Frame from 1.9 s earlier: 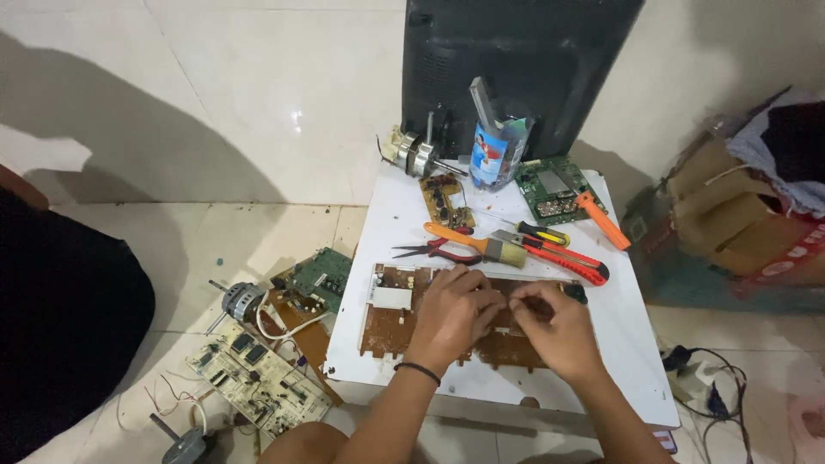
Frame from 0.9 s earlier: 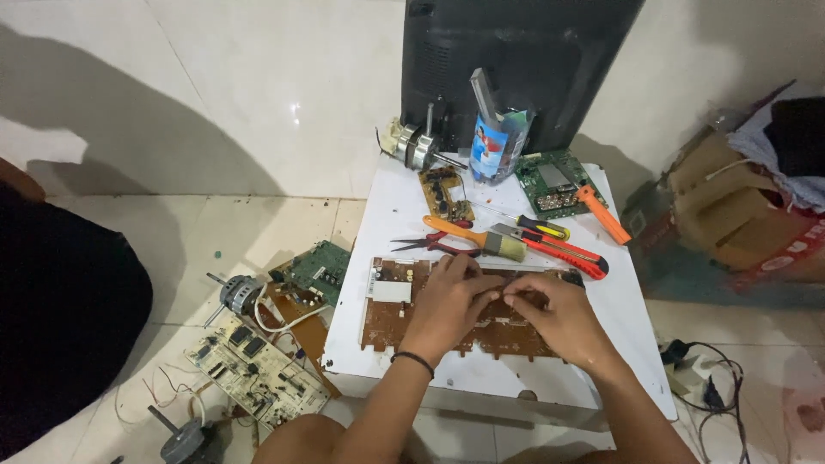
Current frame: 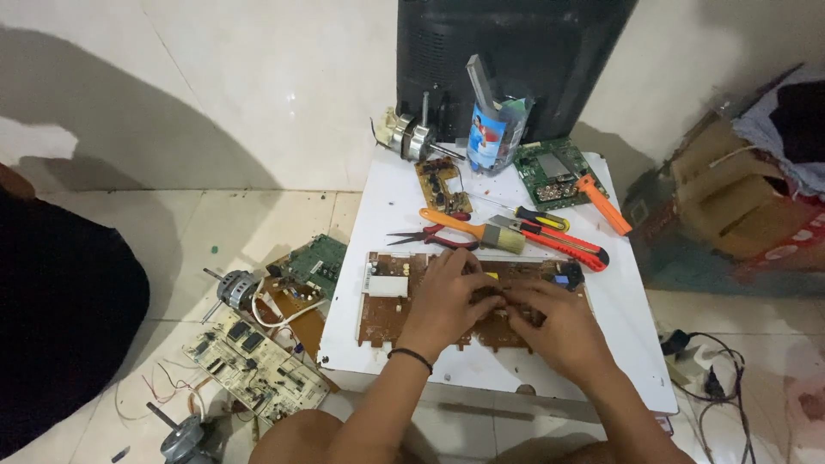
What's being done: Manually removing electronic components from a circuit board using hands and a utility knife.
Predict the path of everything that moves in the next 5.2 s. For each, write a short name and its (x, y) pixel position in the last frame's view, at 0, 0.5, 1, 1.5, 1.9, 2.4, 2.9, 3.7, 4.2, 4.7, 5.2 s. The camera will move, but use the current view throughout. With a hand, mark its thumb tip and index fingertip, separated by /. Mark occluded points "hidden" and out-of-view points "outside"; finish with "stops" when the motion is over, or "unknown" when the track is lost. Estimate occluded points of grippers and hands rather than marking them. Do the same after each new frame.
left hand: (495, 301)/(492, 290) (501, 299)/(502, 291) (505, 296)/(495, 285) (498, 295)/(493, 282) (487, 299)/(492, 286) (478, 295)/(491, 278) (488, 293)/(498, 288) (496, 301)/(497, 295) stops
right hand: (503, 309)/(504, 295) (537, 310)/(531, 294) (540, 300)/(532, 289) (522, 286)/(515, 271) (520, 279)/(512, 274) (522, 288)/(509, 280) (515, 313)/(512, 302) (522, 302)/(518, 288) (514, 307)/(512, 294) (507, 300)/(512, 294) (514, 299)/(515, 295)

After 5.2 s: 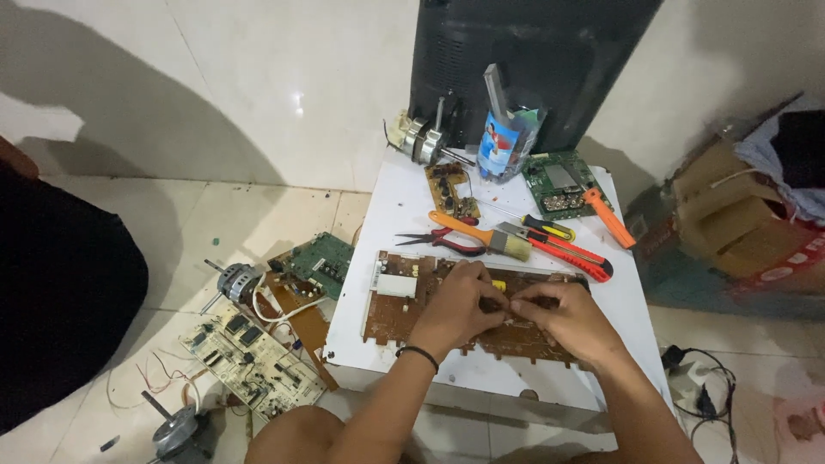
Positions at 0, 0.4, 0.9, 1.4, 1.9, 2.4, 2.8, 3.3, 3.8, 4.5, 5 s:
left hand: (504, 311)/(500, 306) (499, 301)/(501, 288) (496, 302)/(507, 294) (510, 303)/(514, 296) (508, 304)/(511, 296) (507, 305)/(510, 295) (503, 307)/(501, 286) (499, 304)/(507, 290) (506, 303)/(513, 298) (505, 319)/(506, 310) (506, 311)/(502, 305)
right hand: (519, 307)/(519, 303) (526, 300)/(526, 297) (524, 311)/(530, 301) (521, 322)/(522, 305) (519, 315)/(525, 309) (539, 315)/(535, 303) (526, 304)/(520, 296) (522, 299)/(518, 285) (520, 338)/(512, 320) (536, 314)/(535, 303) (520, 307)/(522, 309)

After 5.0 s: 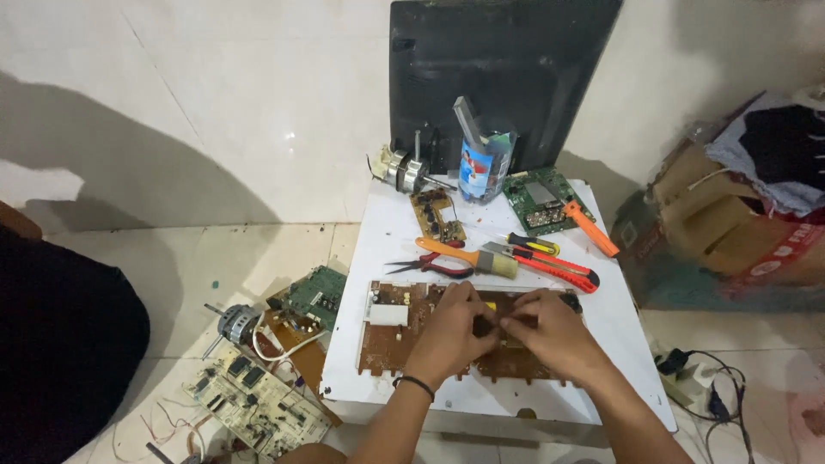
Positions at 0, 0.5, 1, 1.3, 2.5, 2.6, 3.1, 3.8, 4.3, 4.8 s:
left hand: (494, 332)/(489, 326) (497, 344)/(491, 335) (487, 323)/(487, 317) (486, 324)/(492, 306) (492, 330)/(489, 316) (490, 332)/(489, 311) (492, 332)/(489, 327) (488, 332)/(488, 320) (483, 327)/(493, 317) (493, 337)/(499, 324)
right hand: (508, 327)/(511, 328) (503, 323)/(508, 317) (508, 323)/(506, 315) (510, 325)/(510, 318) (517, 340)/(512, 329) (522, 334)/(518, 316) (506, 317)/(506, 312) (510, 310)/(503, 306) (526, 318)/(527, 308) (525, 325)/(522, 311)

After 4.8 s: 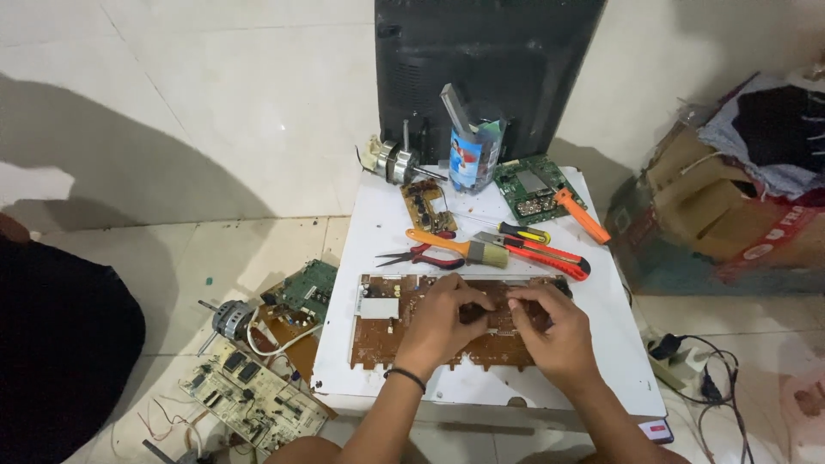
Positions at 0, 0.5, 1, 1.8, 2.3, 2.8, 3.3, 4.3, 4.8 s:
left hand: (482, 325)/(488, 312) (482, 322)/(482, 314) (486, 340)/(483, 322) (473, 308)/(480, 299) (478, 312)/(484, 309) (484, 316)/(483, 310) (483, 310)/(482, 307) (472, 302)/(481, 290) (479, 313)/(472, 294)
right hand: (513, 312)/(510, 299) (505, 319)/(502, 311) (495, 303)/(504, 320) (493, 318)/(491, 311) (512, 316)/(509, 303) (511, 313)/(509, 302) (508, 313)/(509, 303) (500, 308)/(500, 296) (488, 291)/(480, 278)

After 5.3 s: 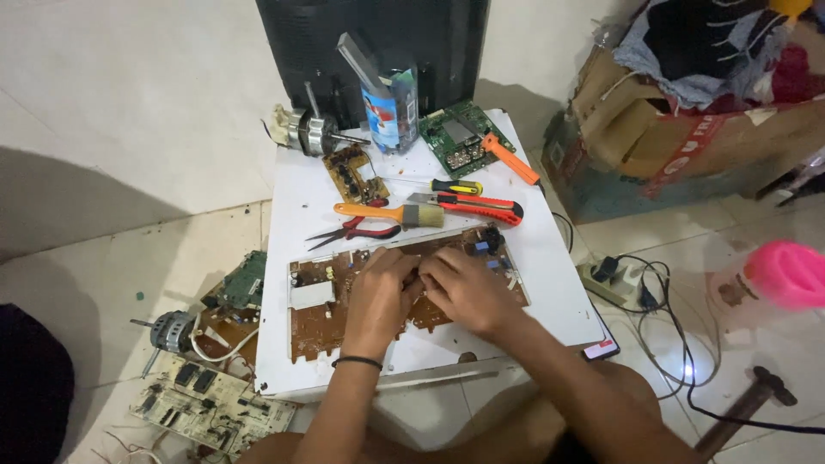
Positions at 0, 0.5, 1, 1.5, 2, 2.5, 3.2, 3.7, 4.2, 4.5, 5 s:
orange-handled paintbrush: (393, 214) (393, 214) (393, 214) (393, 214) (393, 214) (393, 214) (398, 206) (428, 197) (418, 248) (433, 232) (426, 228)
left hand: (421, 285)/(420, 268) (427, 283)/(423, 275) (425, 295)/(421, 288) (427, 296)/(421, 285) (421, 287)/(418, 279) (397, 246)/(394, 227) (352, 229)/(348, 224) (361, 219)/(359, 210) (366, 220)/(362, 215) (365, 222)/(363, 213) (387, 251)/(391, 239)
right hand: (427, 284)/(424, 271) (444, 269)/(440, 258) (440, 274)/(439, 263) (444, 278)/(436, 260) (446, 280)/(442, 264) (426, 208)/(420, 200) (420, 219)/(412, 206) (426, 223)/(427, 208) (422, 270)/(422, 267) (438, 254)/(450, 257) (432, 243)/(438, 241)

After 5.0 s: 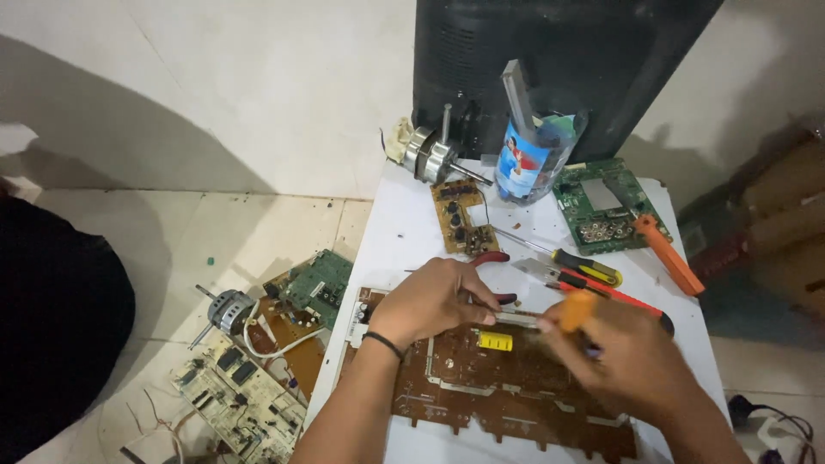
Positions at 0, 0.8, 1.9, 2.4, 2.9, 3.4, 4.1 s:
orange-handled paintbrush: (562, 322) (605, 327) (587, 331) (567, 339) (525, 390) (512, 395) (511, 391)
right hand: (551, 331)/(555, 327) (556, 327)/(553, 317) (539, 327)/(561, 344) (527, 343)/(547, 356) (501, 402)/(511, 407) (492, 402)/(490, 402) (496, 381)/(494, 382)

